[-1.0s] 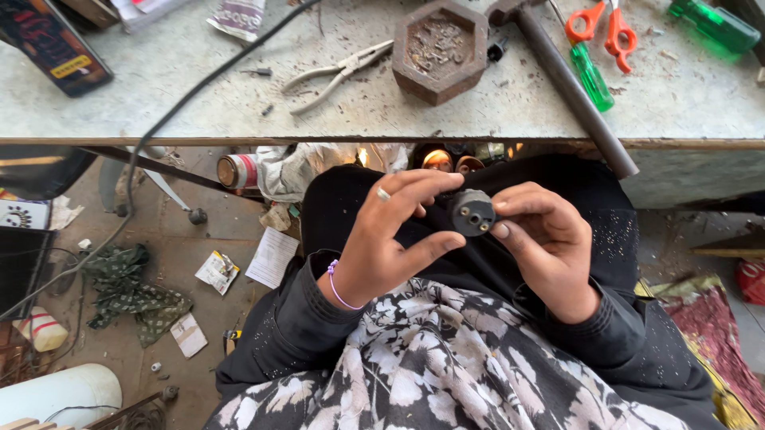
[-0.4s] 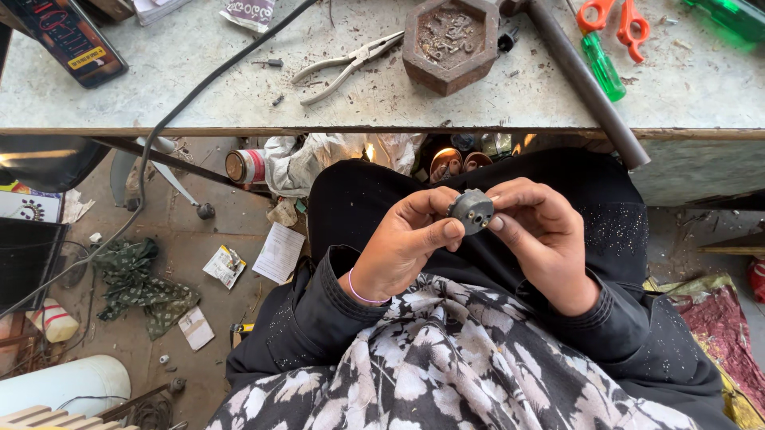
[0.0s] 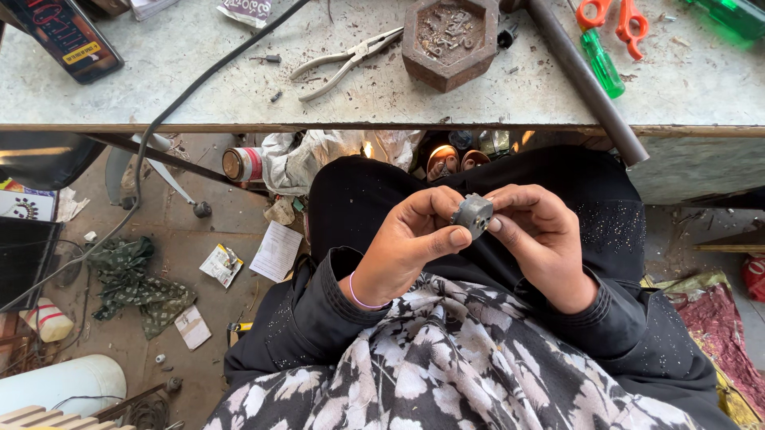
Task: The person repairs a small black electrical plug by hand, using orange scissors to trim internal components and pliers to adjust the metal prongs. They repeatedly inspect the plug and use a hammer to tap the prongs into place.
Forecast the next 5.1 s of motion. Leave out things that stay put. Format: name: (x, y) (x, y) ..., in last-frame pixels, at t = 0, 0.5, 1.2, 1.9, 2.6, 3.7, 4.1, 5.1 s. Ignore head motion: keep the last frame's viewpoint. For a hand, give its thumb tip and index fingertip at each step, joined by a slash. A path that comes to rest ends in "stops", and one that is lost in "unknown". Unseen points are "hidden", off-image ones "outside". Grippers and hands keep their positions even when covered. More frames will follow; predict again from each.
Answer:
left hand: (461, 236)/(455, 226) (462, 236)/(460, 221) (449, 218)/(464, 208) (445, 212)/(467, 204) (459, 226)/(460, 215) (480, 247)/(470, 232) (481, 250)/(472, 233) (442, 211)/(460, 208)

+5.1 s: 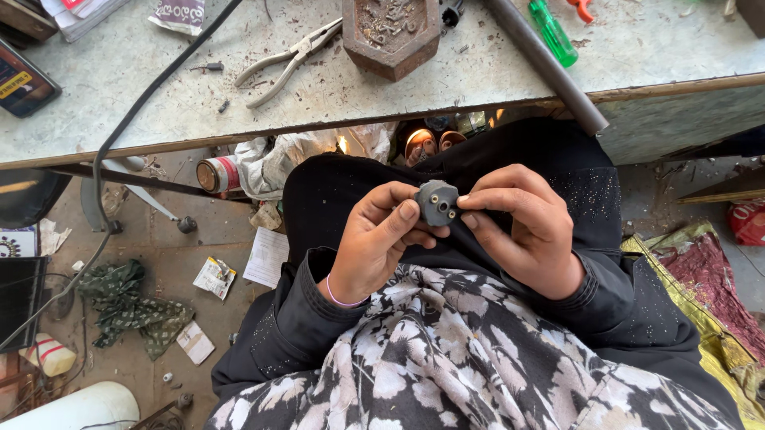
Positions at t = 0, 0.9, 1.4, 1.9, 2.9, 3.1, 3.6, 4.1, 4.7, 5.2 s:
small round black plug: (438, 203) (442, 209) (441, 213) (443, 214) (433, 224) (444, 224) (448, 225) (444, 232) (444, 242) (447, 250)
left hand: (405, 203)/(425, 198) (413, 207)/(436, 178) (409, 207)/(435, 183) (434, 246)/(441, 183) (424, 237)/(433, 201) (422, 240)/(435, 202) (425, 224)/(435, 219) (421, 230)/(428, 226) (426, 246)/(421, 242) (424, 261)/(425, 246)
right hand: (468, 215)/(466, 200) (463, 223)/(467, 210) (461, 230)/(467, 219) (465, 225)/(468, 215) (444, 254)/(457, 219) (460, 229)/(465, 206) (473, 212)/(465, 206) (463, 215)/(455, 214) (460, 224)/(452, 230) (472, 253)/(466, 242)

